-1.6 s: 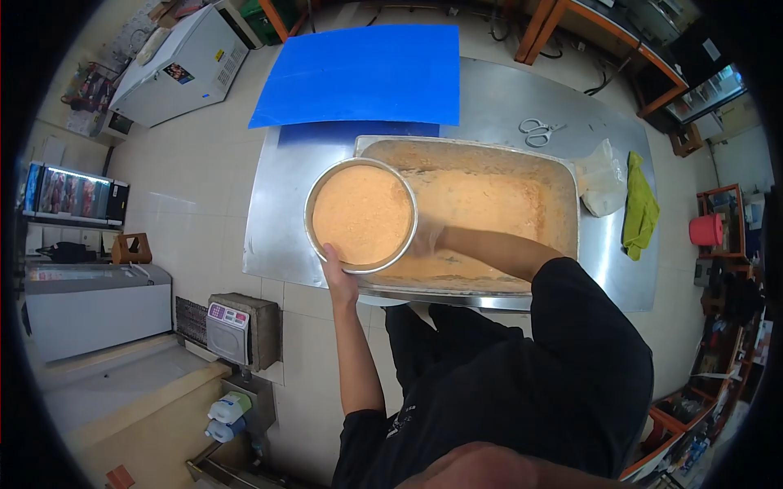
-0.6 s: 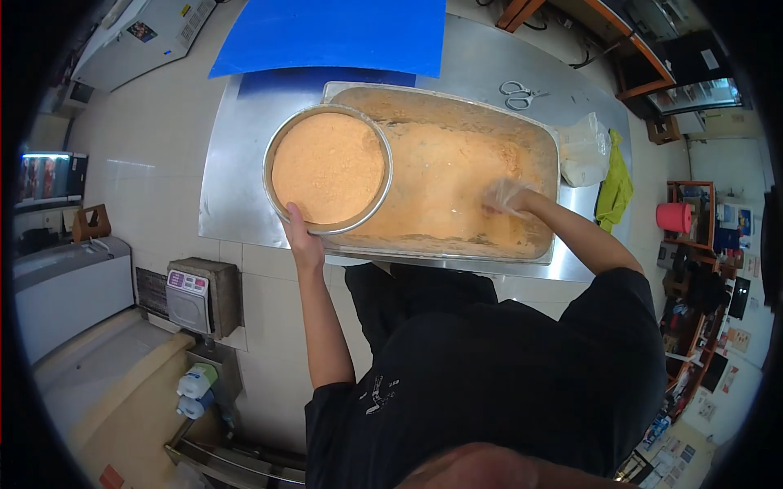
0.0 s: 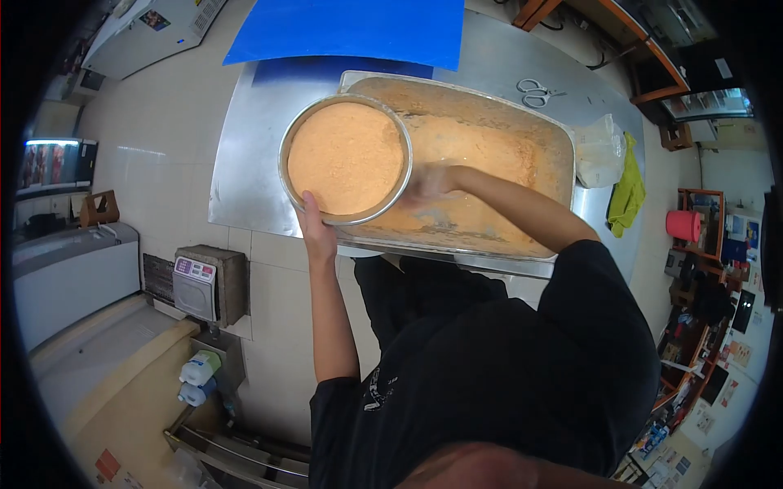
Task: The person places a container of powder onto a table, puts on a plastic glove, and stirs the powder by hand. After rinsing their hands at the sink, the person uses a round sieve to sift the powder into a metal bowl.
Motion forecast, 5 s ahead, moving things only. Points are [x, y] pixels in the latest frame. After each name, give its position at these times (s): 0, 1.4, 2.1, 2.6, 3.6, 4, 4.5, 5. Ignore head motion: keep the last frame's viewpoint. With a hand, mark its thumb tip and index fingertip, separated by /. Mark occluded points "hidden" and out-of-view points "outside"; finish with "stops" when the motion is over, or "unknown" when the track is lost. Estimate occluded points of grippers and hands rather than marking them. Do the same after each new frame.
round metal bowl of orange powder: [346, 160] [344, 153] [355, 151] [363, 149] [399, 157] [364, 155] stops
right hand: [411, 204]/[413, 208] [362, 221]/[345, 200] [377, 193]/[365, 200] [481, 165]/[457, 172] [466, 144]/[456, 138] [390, 180]/[378, 158] [391, 216]/[380, 207] [403, 235]/[408, 235]

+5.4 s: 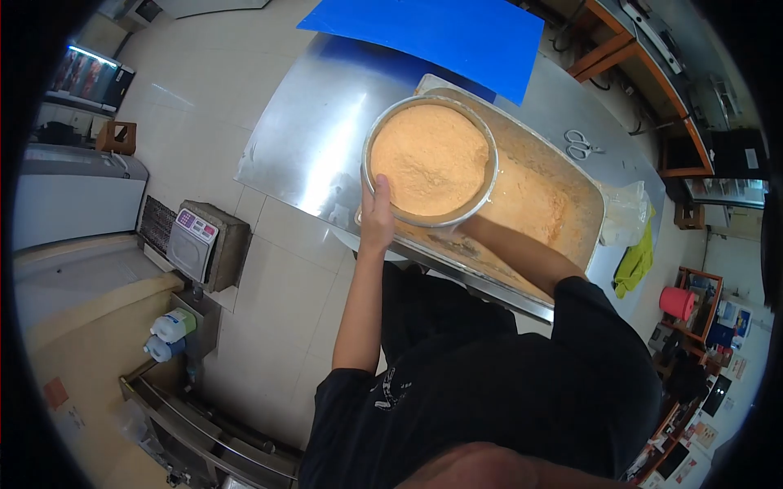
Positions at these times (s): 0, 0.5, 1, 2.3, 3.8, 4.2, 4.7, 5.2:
right hand: [411, 200]/[409, 195] [399, 220]/[393, 221] [444, 186]/[420, 178] [439, 155]/[429, 148] [466, 240]/[464, 237] [416, 222]/[411, 220] [414, 200]/[410, 189] [426, 238]/[420, 226]

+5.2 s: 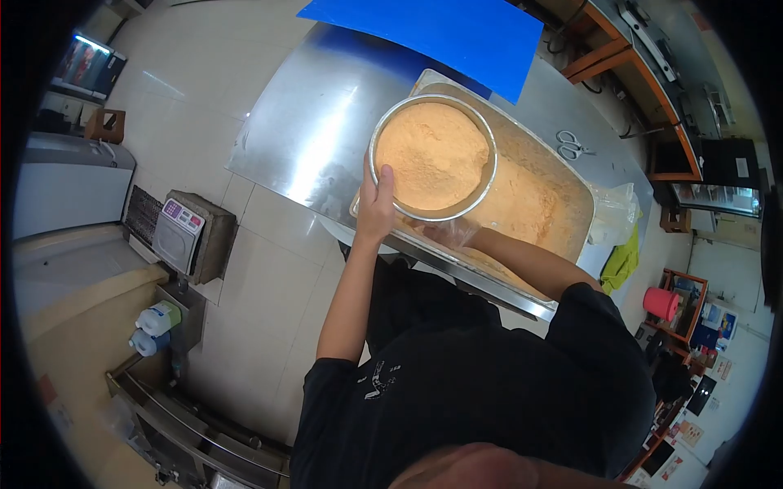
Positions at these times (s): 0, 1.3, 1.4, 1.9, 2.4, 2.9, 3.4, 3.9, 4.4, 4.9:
round metal bowl of orange powder: [432, 158] [437, 160] [434, 159] [415, 148] [404, 147] [401, 147] [403, 147] [409, 149] [412, 150] [416, 148]
left hand: [386, 165]/[384, 142] [389, 166]/[386, 147] [386, 166]/[386, 149] [369, 166]/[375, 151] [373, 166]/[374, 148] [371, 167]/[371, 146] [371, 167]/[371, 146] [374, 168]/[375, 147] [371, 171]/[372, 150] [372, 170]/[368, 149]
right hand: [419, 231]/[413, 218] [484, 153]/[479, 141] [519, 151]/[513, 142] [426, 210]/[427, 214] [422, 216]/[416, 217] [430, 136]/[431, 121] [408, 200]/[398, 182] [412, 221]/[399, 209] [407, 216]/[400, 209] [417, 210]/[408, 207]

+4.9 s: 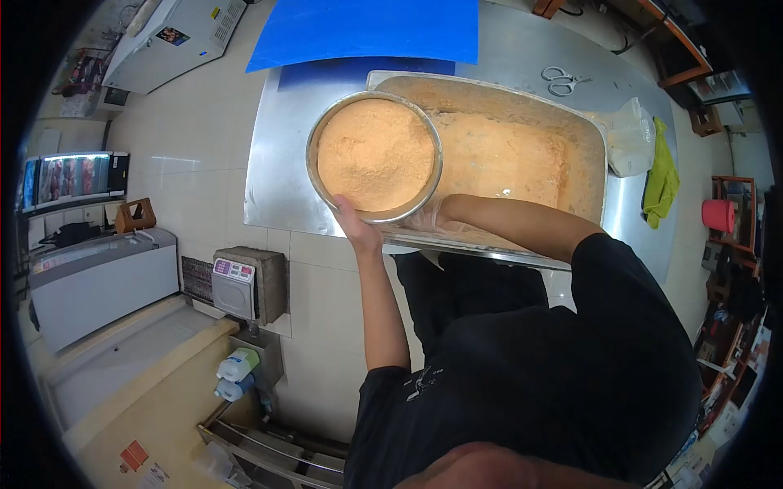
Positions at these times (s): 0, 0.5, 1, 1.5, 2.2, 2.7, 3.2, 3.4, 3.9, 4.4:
round metal bowl of orange powder: [374, 156] [382, 157] [392, 150] [394, 147] [386, 146] [377, 144] [379, 150] [379, 146] [377, 151] [370, 146]
left hand: [337, 196]/[334, 174] [338, 191]/[337, 171] [341, 171]/[341, 156] [341, 162]/[345, 145] [331, 162]/[349, 147] [327, 165]/[340, 147] [329, 168]/[339, 146] [327, 167]/[342, 147] [331, 169]/[341, 146] [324, 169]/[334, 146]
right hand: [413, 208]/[406, 207] [402, 193]/[395, 195] [500, 155]/[487, 161] [407, 121]/[415, 117] [392, 198]/[390, 189] [390, 204]/[387, 196] [389, 197]/[381, 199] [425, 192]/[418, 195] [404, 154]/[417, 144] [446, 186]/[442, 181]

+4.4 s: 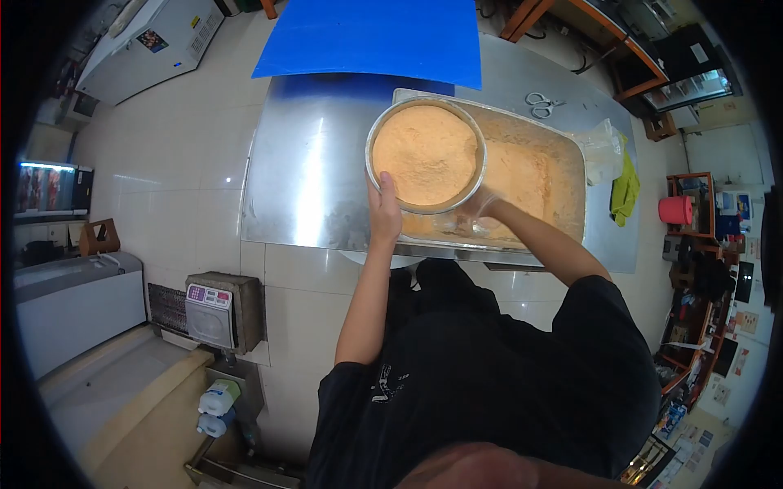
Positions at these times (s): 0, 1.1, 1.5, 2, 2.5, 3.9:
round metal bowl of orange powder: [426, 155] [431, 156] [431, 156] [465, 174] [475, 175] [635, 223]
left hand: [384, 172]/[383, 154] [388, 173]/[387, 154] [390, 172]/[386, 152] [430, 175]/[424, 161] [439, 175]/[437, 166] [335, 298]/[316, 289]
right hand: [454, 198]/[449, 194] [417, 207]/[407, 212] [469, 195]/[458, 204] [503, 162]/[497, 157] [510, 196]/[504, 206] [639, 246]/[636, 252]

